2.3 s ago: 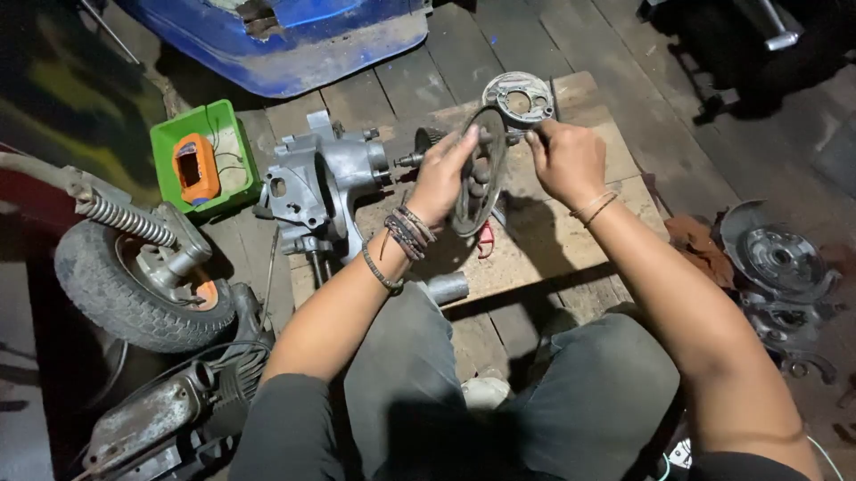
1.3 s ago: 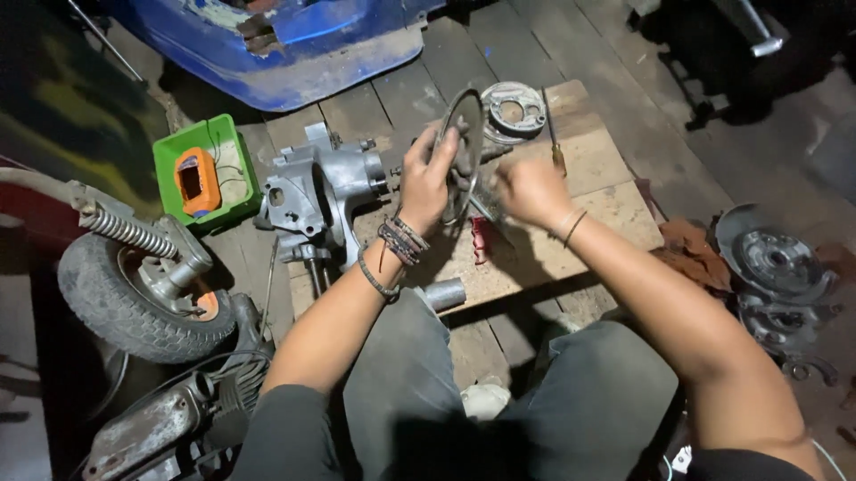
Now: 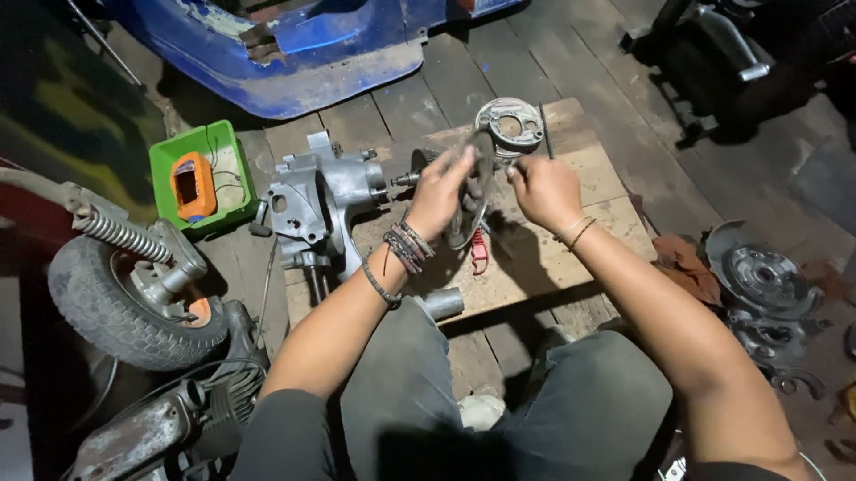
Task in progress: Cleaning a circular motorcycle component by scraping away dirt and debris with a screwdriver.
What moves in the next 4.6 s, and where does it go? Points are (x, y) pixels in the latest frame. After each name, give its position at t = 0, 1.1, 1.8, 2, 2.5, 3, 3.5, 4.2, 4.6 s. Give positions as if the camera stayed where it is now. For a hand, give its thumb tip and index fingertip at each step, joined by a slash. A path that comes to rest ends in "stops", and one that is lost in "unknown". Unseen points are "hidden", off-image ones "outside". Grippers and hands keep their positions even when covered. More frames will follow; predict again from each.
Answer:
round grey-green metal backing plate: (471, 187) (456, 160) (458, 164) (458, 166) (459, 168) (460, 170) (459, 164) (464, 159) (456, 157)
small thin metal bit: (507, 162) (532, 131) (521, 142) (522, 142) (523, 146) (522, 148) (523, 148) (531, 138) (530, 140)
left hand: (465, 152)/(472, 159) (410, 137)/(422, 130) (426, 133)/(439, 124) (433, 129)/(447, 123) (430, 128)/(444, 134) (435, 126)/(453, 132) (429, 126)/(450, 129) (405, 127)/(443, 128) (394, 122)/(437, 122)
right hand: (508, 176)/(516, 179) (542, 137)/(535, 150) (530, 145)/(528, 163) (529, 146)/(528, 164) (532, 149)/(529, 164) (528, 151)/(528, 172) (531, 148)/(532, 164) (539, 145)/(536, 153) (539, 147)/(538, 156)

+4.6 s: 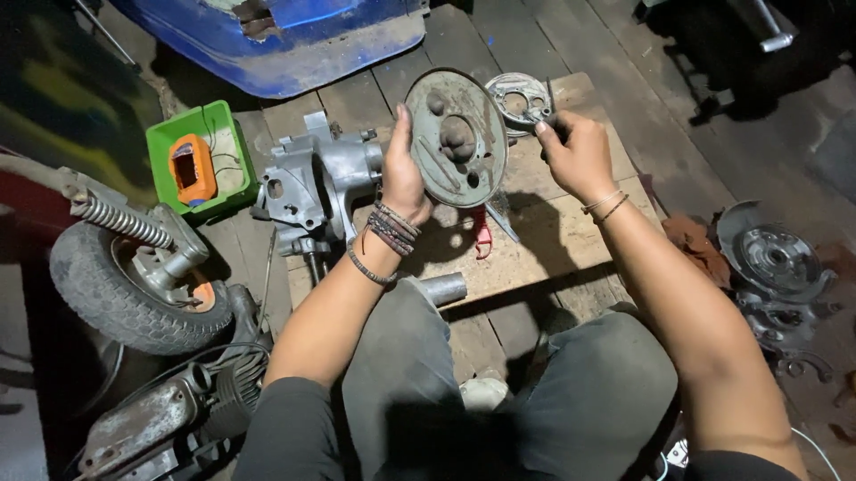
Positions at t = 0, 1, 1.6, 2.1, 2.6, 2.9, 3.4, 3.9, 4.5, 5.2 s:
round grey-green metal backing plate: (455, 138) (434, 129) (408, 124) (418, 136) (437, 141) (440, 141) (416, 121) (429, 132) (413, 106) (404, 117)
long screwdriver with amber handle: (552, 94) (552, 94) (552, 94) (552, 94) (572, 122) (575, 78) (571, 88) (567, 92) (504, 114) (501, 121)
small thin metal bit: (534, 119) (539, 122) hidden hidden (555, 206) stops
left hand: (388, 101)/(434, 101) (382, 109)/(423, 91) (364, 109)/(366, 94) (371, 105)/(393, 103) (407, 110)/(420, 109) (405, 96)/(425, 108) (362, 111)/(365, 91) (393, 127)/(390, 99) (323, 103)/(364, 80) (347, 113)/(376, 86)
right hand: (543, 126)/(542, 135) (542, 128)/(551, 149) (562, 189)/(559, 189) (555, 157)/(563, 152) (568, 146)/(579, 135) (585, 93)/(586, 69) (601, 97)/(581, 66) (562, 134)/(566, 87) (537, 134)/(526, 121) (549, 149)/(517, 119)

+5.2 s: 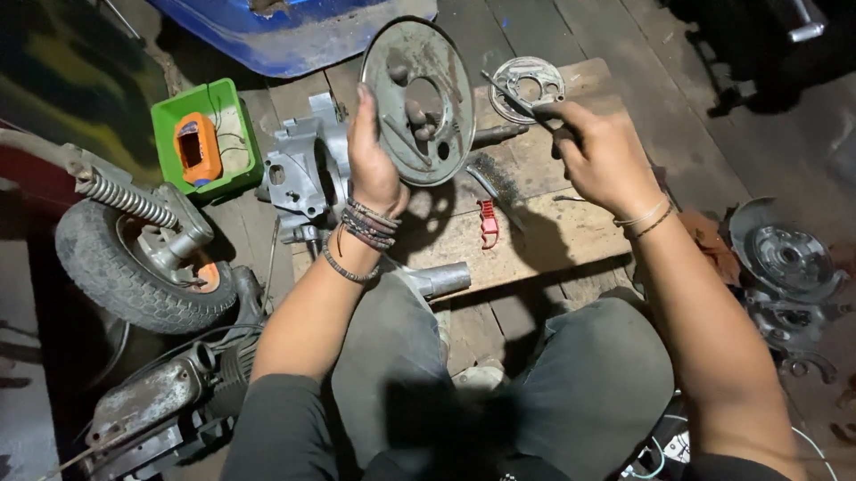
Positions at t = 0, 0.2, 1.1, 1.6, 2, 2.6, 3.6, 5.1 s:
round grey-green metal backing plate: (419, 102) (423, 108) (439, 113) (441, 123) (445, 134) (451, 137) (450, 138) (424, 117)
long screwdriver with amber handle: (530, 112) (517, 130) (504, 138) (493, 147) (493, 152) (495, 162) (516, 187) (499, 179)
left hand: (360, 96)/(390, 68) (376, 106)/(386, 78) (410, 110)/(410, 94) (419, 112)/(434, 113) (429, 109)/(446, 113) (445, 113)/(457, 123) (425, 118)/(438, 116) (384, 103)/(383, 84)
right hand: (568, 139)/(536, 106) (553, 151)/(522, 122) (550, 161)/(511, 137) (532, 167)/(508, 163) (526, 171)/(510, 167) (517, 195)/(506, 184) (502, 180)/(488, 156) (494, 189)/(484, 164)

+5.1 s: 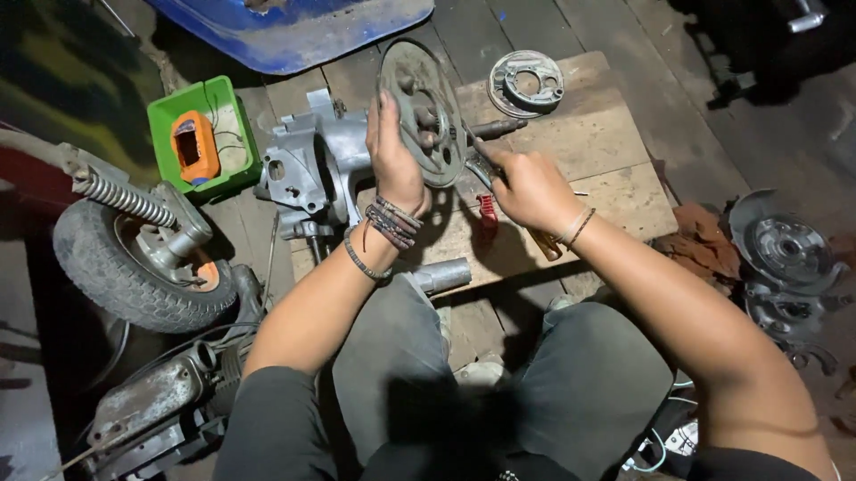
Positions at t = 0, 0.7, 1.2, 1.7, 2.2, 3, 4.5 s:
left hand: (382, 98)/(381, 79) (381, 95)/(386, 70) (371, 113)/(377, 77) (371, 117)/(375, 88) (375, 110)/(382, 83) (377, 113)/(385, 82) (393, 120)/(390, 86)
right hand: (493, 184)/(483, 160) (493, 177)/(478, 144) (511, 166)/(491, 116) (500, 177)/(478, 135) (502, 179)/(480, 130) (510, 178)/(484, 128) (499, 194)/(479, 144)

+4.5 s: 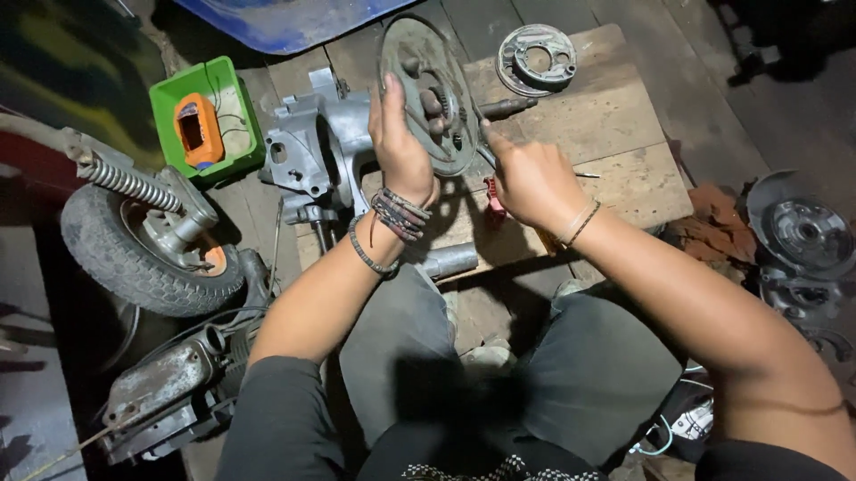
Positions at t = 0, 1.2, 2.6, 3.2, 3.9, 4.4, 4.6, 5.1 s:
round grey-green metal backing plate: (428, 96) (443, 113) (441, 100) (455, 113) (464, 117) (479, 132) (472, 121) (451, 101)
long screwdriver with amber handle: (502, 160) (505, 154) (511, 118) (515, 108) (524, 90) (521, 89) (542, 84) (563, 111)
left hand: (396, 99)/(392, 62) (405, 73)/(408, 48) (379, 50)/(430, 55) (403, 61)/(435, 60) (411, 59)/(458, 74) (424, 65)/(471, 79) (400, 62)/(446, 64) (375, 62)/(433, 64)
right hand: (507, 176)/(486, 123) (502, 165)/(489, 128) (522, 145)/(505, 111) (524, 134)/(505, 104) (539, 106)/(517, 88) (546, 102)/(530, 95) (563, 100)/(545, 93) (554, 108)/(547, 49)

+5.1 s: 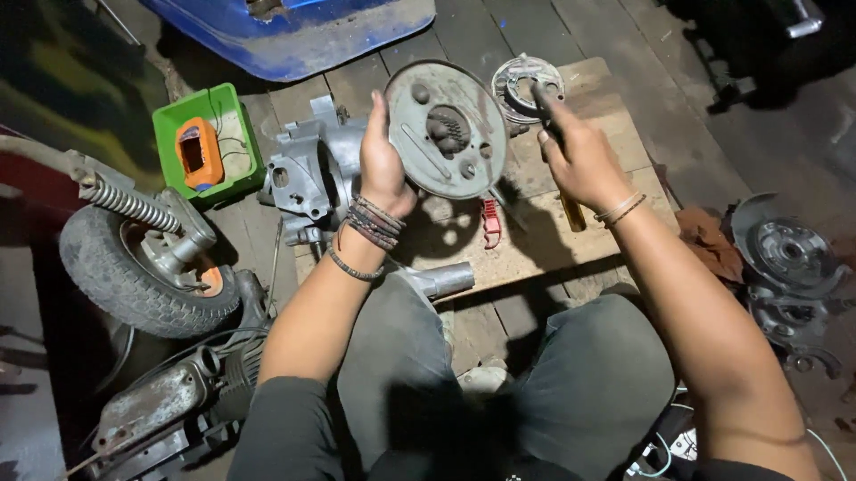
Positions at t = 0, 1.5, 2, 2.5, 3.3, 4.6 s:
round grey-green metal backing plate: (445, 130) (442, 120) (428, 117) (439, 123) (435, 123) (439, 135)
long screwdriver with amber handle: (551, 139) (500, 195) (489, 208) (489, 190) (493, 212) (496, 207)
left hand: (374, 94)/(429, 96) (428, 118)/(447, 106) (409, 118)/(427, 125) (415, 120)/(433, 121) (429, 112)/(436, 124) (453, 123)/(457, 132)
right hand: (543, 136)/(535, 83) (495, 189)/(476, 145) (487, 198)/(464, 158) (474, 190)/(470, 165) (479, 207)/(467, 173) (477, 203)/(473, 178)

